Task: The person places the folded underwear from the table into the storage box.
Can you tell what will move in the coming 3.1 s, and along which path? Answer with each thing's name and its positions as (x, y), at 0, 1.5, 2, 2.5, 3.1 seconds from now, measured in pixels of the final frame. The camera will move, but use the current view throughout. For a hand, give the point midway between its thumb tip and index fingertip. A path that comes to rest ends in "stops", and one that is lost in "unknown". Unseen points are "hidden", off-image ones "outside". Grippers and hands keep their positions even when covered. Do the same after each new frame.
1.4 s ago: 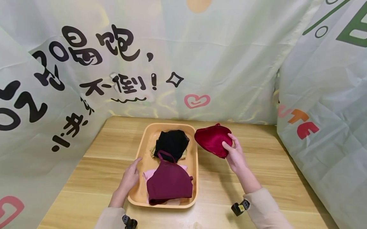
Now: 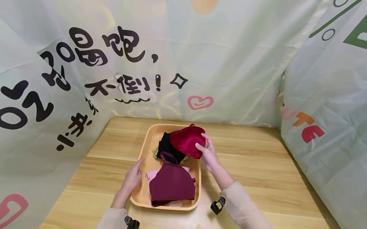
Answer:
shiny red folded bra: (188, 141) (173, 145) stops
right hand: (201, 139) (183, 146) (182, 146) (183, 146) (188, 148)

